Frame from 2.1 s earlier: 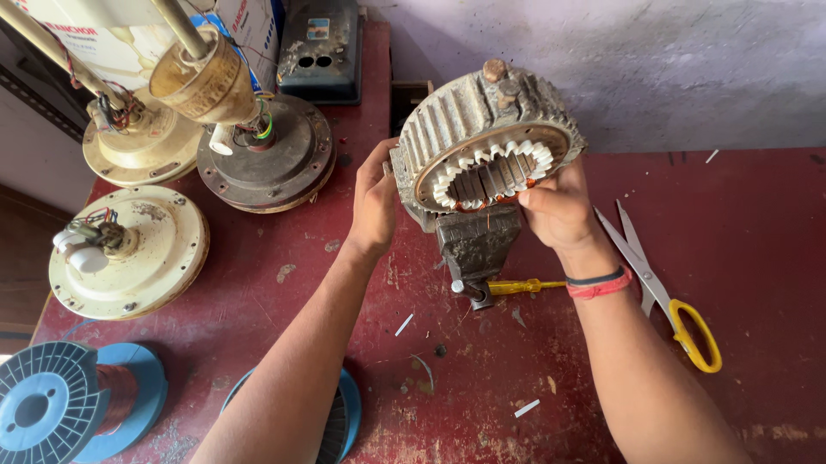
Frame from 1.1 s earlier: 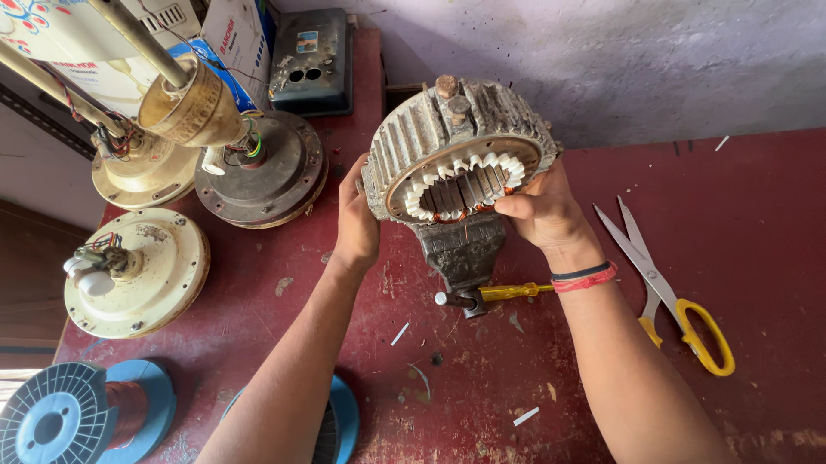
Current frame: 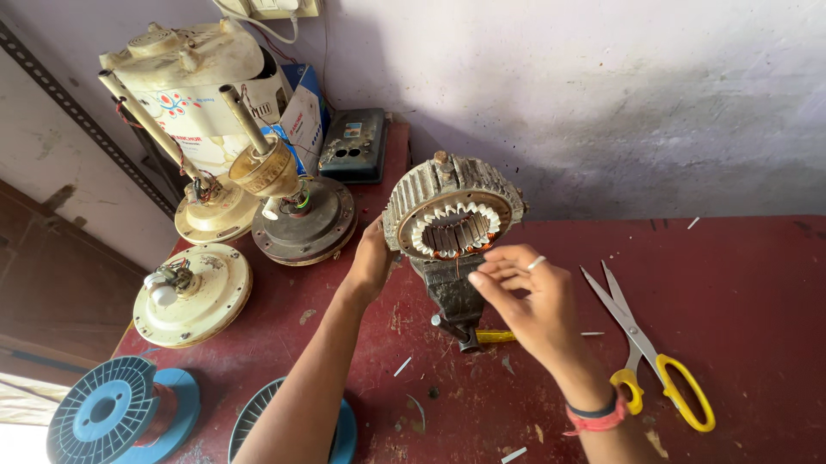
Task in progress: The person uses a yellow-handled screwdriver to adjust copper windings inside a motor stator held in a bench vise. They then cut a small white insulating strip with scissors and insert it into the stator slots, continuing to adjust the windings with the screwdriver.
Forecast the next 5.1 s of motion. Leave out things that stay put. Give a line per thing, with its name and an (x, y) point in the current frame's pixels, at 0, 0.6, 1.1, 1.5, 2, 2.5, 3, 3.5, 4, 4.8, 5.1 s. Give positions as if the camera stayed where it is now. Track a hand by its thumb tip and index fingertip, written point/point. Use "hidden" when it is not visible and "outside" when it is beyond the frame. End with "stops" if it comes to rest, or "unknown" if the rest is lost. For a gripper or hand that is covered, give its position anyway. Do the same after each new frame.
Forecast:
yellow-handled screwdriver: (503, 336) (503, 336) (503, 336) (538, 340) (599, 324) (539, 358) (531, 344) (537, 342) (525, 342) (580, 335) (534, 339)
left hand: (398, 221)/(414, 208) (361, 200)/(407, 197) (383, 177)/(433, 192) (415, 201)/(439, 202) (386, 173)/(438, 189) (392, 171)/(448, 190) (392, 171)/(451, 193) (396, 172)/(453, 198) (399, 174)/(451, 193) (319, 177)/(334, 150) (395, 261)/(419, 202)
right hand: (477, 276)/(486, 261) (458, 260)/(462, 242) (454, 288)/(459, 267) (583, 343)/(575, 317) (606, 359)/(604, 344) (499, 297)/(500, 297) (497, 290)/(494, 293) (503, 287)/(498, 290) (496, 288)/(491, 293) (519, 277)/(519, 266) (489, 297)/(488, 283)

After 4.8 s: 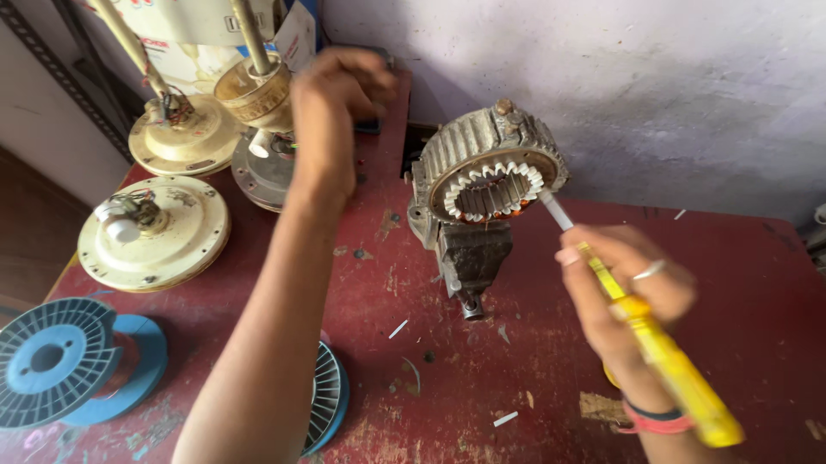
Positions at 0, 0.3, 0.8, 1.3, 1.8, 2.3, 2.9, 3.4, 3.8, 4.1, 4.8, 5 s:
yellow-handled screwdriver: (632, 313) (574, 313) (562, 308) (560, 309) (550, 311) (554, 310) (572, 316) (573, 300) (575, 303) (568, 294) (578, 306) (593, 304)
left hand: (356, 109)/(379, 80) (419, 218)/(452, 158) (496, 240)/(460, 173) (493, 230)/(464, 178) (492, 232)/(465, 179) (493, 232)/(465, 181) stops
right hand: (571, 248)/(575, 237) (529, 266)/(532, 252) (524, 258)/(527, 248) (524, 259)/(528, 250) (522, 261)/(525, 253) (521, 257)/(525, 248) (539, 260)/(542, 252) (542, 253)/(545, 244) (542, 250)/(545, 245) (536, 247)/(538, 240) (546, 254)/(548, 251) (553, 251)/(554, 251)

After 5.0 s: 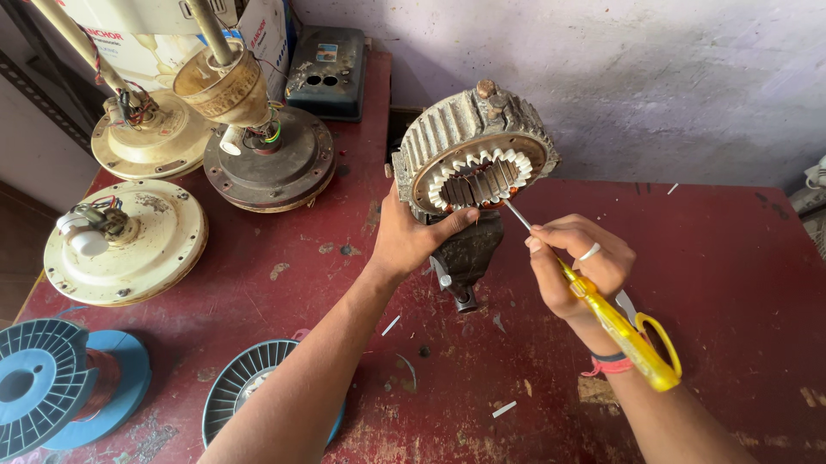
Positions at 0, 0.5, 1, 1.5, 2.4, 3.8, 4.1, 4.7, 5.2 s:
yellow-handled screwdriver: (585, 290) (583, 309) (576, 302) (583, 299) (600, 243) (609, 310) (608, 226) (559, 196) (562, 187)
left hand: (475, 215)/(446, 169) (475, 214)/(448, 170) (476, 214)/(448, 170) (476, 214)/(446, 169) (474, 216)/(450, 175) (490, 207)/(428, 164) (495, 208)/(429, 162) (490, 208)/(464, 179) (490, 208)/(465, 181)
right hand: (540, 234)/(541, 233) (546, 244)/(546, 242) (541, 240)/(538, 235) (546, 236)/(543, 234) (535, 213)/(526, 218) (603, 254)/(602, 229) (572, 202)/(587, 157) (496, 204)/(508, 148) (510, 206)/(509, 146)

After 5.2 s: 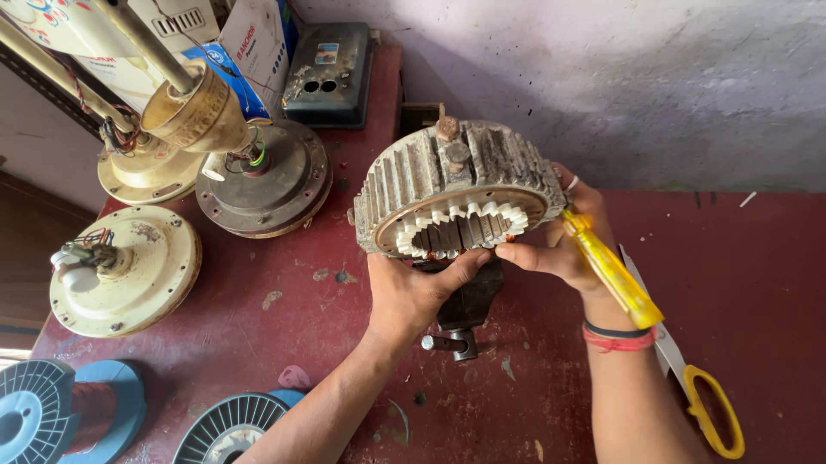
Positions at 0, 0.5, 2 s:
right hand: (511, 253)/(516, 173) (505, 248)/(510, 172) (509, 255)/(492, 202)

